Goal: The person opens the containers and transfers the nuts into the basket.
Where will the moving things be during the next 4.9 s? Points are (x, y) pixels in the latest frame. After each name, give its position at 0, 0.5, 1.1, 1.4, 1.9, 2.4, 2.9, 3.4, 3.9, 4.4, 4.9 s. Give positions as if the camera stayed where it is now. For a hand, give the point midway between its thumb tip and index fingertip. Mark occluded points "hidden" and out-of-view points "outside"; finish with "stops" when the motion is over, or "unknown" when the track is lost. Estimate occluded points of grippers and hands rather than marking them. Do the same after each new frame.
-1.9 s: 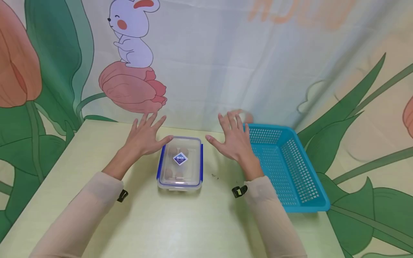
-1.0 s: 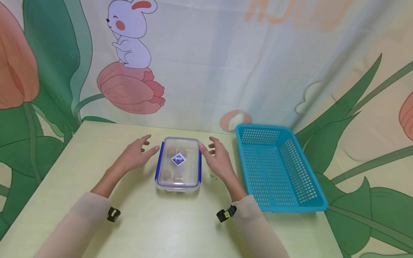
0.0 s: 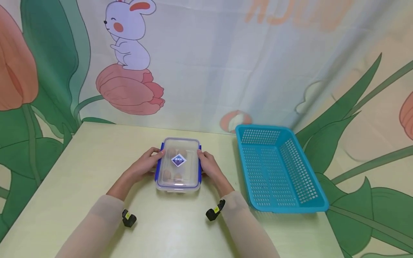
clear plastic lid with blue seal: (179, 163) (179, 163) (179, 163) (179, 163) (179, 163) (179, 163) (179, 163) (178, 164) (178, 164) (177, 160) (158, 139)
left hand: (168, 150) (168, 150) (168, 150) (168, 150) (168, 151) (165, 150) (162, 147) (166, 151) (167, 152) (164, 149) (145, 130)
right hand: (198, 152) (197, 150) (202, 152) (200, 151) (196, 153) (196, 154) (196, 154) (199, 156) (198, 157) (197, 153) (182, 136)

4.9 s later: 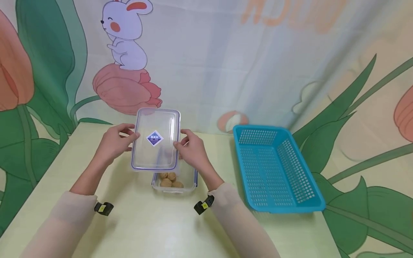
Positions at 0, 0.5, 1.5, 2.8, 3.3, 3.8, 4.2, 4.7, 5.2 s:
clear plastic lid with blue seal: (156, 140) (139, 125) (126, 146) (112, 167) stops
left hand: (142, 130) (122, 115) (113, 139) (101, 159) (102, 162) (101, 160) (129, 143) (164, 143) (164, 147)
right hand: (180, 136) (167, 126) (154, 142) (140, 166) (139, 174) (134, 165) (154, 147) (174, 151) (176, 154)

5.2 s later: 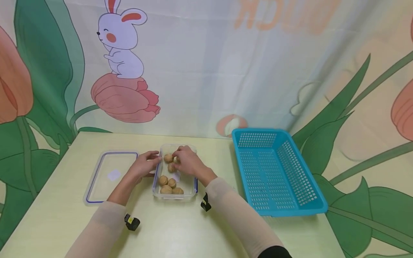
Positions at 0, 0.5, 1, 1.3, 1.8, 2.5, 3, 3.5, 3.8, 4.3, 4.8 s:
small walnut: (172, 168) (171, 168) (170, 167) (174, 159) (212, 141) (247, 140) (245, 149) (245, 151) (243, 156) stops
right hand: (175, 159) (172, 163) (171, 163) (175, 158) (211, 141) (245, 139) (242, 148) (243, 148) (242, 148) (231, 133) (196, 134)

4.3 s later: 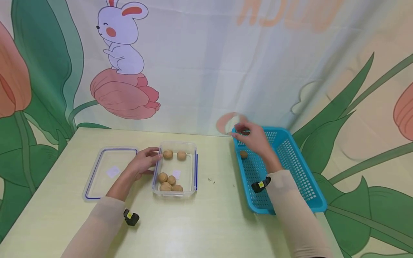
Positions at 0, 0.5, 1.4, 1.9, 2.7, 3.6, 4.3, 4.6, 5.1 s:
walnut: (181, 156) (181, 156) (181, 156) (181, 155) (180, 157) (187, 144) (238, 129) (248, 131) (252, 138)
right hand: (231, 131) (197, 131) (179, 149) (179, 152) (180, 153) (189, 143) (237, 127) (246, 131) (249, 137)

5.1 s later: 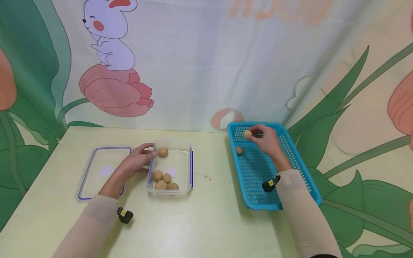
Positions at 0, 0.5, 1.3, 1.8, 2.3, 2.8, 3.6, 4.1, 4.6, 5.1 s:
walnut: (248, 135) (247, 142) (249, 149) (252, 149) (256, 149) stops
walnut: (163, 152) (163, 152) (163, 152) (163, 152) (163, 152) (163, 152) (162, 155) (163, 152) (176, 144) (219, 133)
right hand: (245, 133) (244, 140) (245, 143) (233, 132) (194, 134) (169, 146) (165, 152) (165, 150) (177, 144) (217, 134)

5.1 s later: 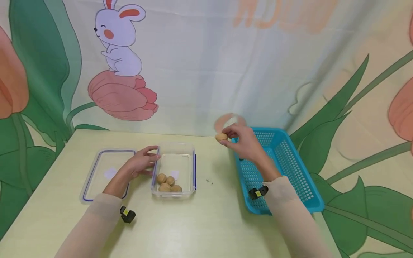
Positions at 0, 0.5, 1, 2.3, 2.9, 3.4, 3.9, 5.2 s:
walnut: (221, 137) (249, 135) (253, 142) (245, 148) stops
right hand: (220, 138) (246, 136) (249, 141) (231, 129) (191, 138) (169, 156) (165, 168) (164, 174)

